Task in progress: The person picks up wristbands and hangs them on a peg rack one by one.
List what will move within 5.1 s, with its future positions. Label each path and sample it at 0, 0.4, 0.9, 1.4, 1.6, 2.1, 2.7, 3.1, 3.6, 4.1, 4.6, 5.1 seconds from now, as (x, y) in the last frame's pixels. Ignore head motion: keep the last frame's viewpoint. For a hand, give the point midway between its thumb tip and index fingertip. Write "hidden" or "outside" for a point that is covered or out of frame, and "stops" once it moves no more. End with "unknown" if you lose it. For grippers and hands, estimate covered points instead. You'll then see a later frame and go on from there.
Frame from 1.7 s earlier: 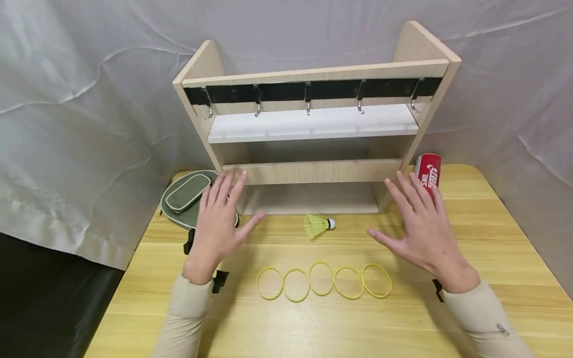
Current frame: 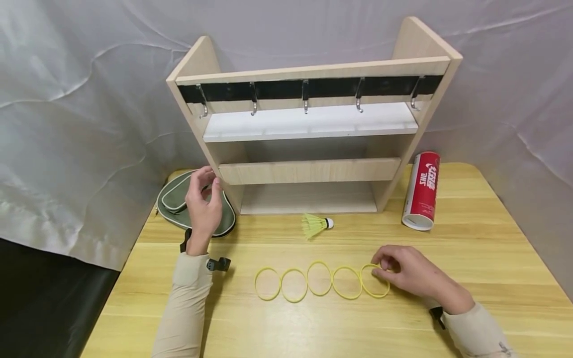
yellow silicone wristband: (375, 281) (376, 282) (377, 278) (371, 240) (369, 224) (389, 176) (415, 127) (423, 111) (420, 121) (403, 122) stops
right hand: (375, 270) (375, 269) (378, 263) (385, 236) (386, 223) (413, 179) (447, 131) (453, 116) (446, 129) (437, 141) (407, 175) (369, 210)

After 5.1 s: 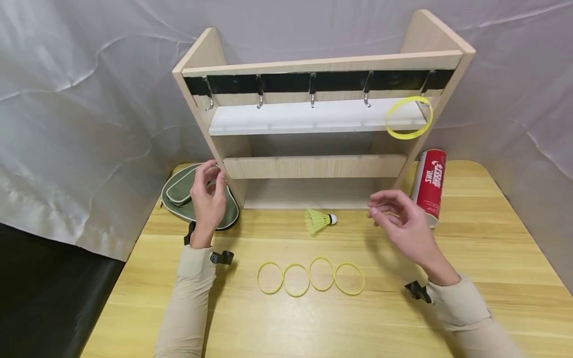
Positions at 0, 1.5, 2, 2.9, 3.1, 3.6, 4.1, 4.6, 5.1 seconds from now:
yellow silicone wristband: (349, 278) (351, 280) (352, 280) (350, 256) (353, 245) (354, 210) (357, 175) (366, 137) (368, 119)
right hand: (374, 207) (358, 269) (359, 267) (363, 251) (366, 247) (370, 219) (375, 186) (380, 153) (381, 133)

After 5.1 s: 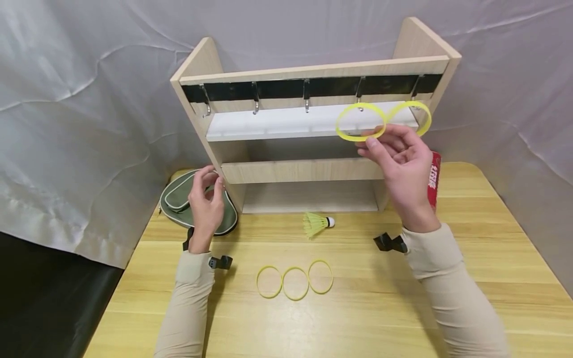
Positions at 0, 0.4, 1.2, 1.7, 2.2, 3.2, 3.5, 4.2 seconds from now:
right hand: (374, 136) (372, 140) (357, 169) (341, 203) (329, 234) (326, 262) (326, 266) (330, 268)

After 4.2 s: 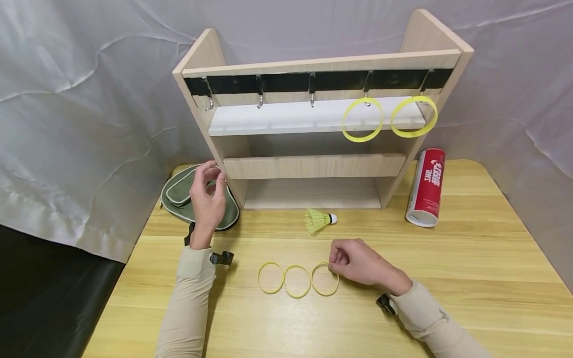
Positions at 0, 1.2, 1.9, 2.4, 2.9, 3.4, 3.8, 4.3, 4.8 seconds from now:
yellow silicone wristband: (325, 279) (324, 221) (312, 176) (313, 143) (319, 115) (316, 123) stops
right hand: (333, 266) (338, 225) (328, 185) (331, 155) (335, 127) (334, 138) (332, 151) (319, 181) (304, 220)

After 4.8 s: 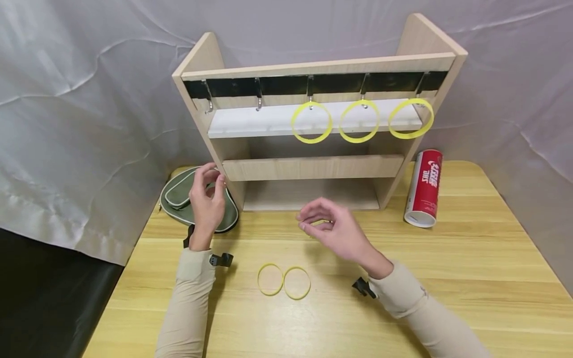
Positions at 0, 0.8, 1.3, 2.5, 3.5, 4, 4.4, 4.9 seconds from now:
yellow silicone wristband: (297, 283) (297, 283) (296, 283) (297, 286) (289, 261) (283, 233) (276, 205) (270, 170)
right hand: (302, 222) (299, 257) (304, 269) (306, 273) (302, 256) (296, 234) (292, 209) (289, 178)

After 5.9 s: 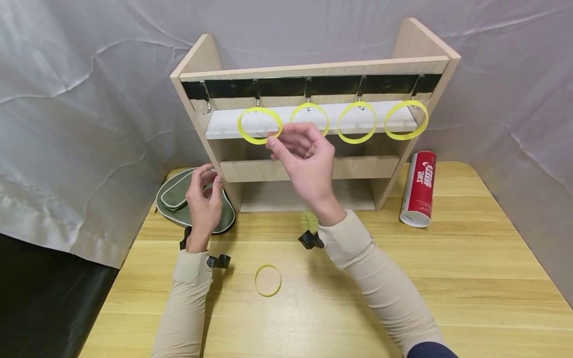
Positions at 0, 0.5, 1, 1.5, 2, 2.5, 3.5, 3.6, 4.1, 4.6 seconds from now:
right hand: (275, 137) (276, 137) (280, 149) (278, 179) (272, 214) (271, 246) (276, 272) stops

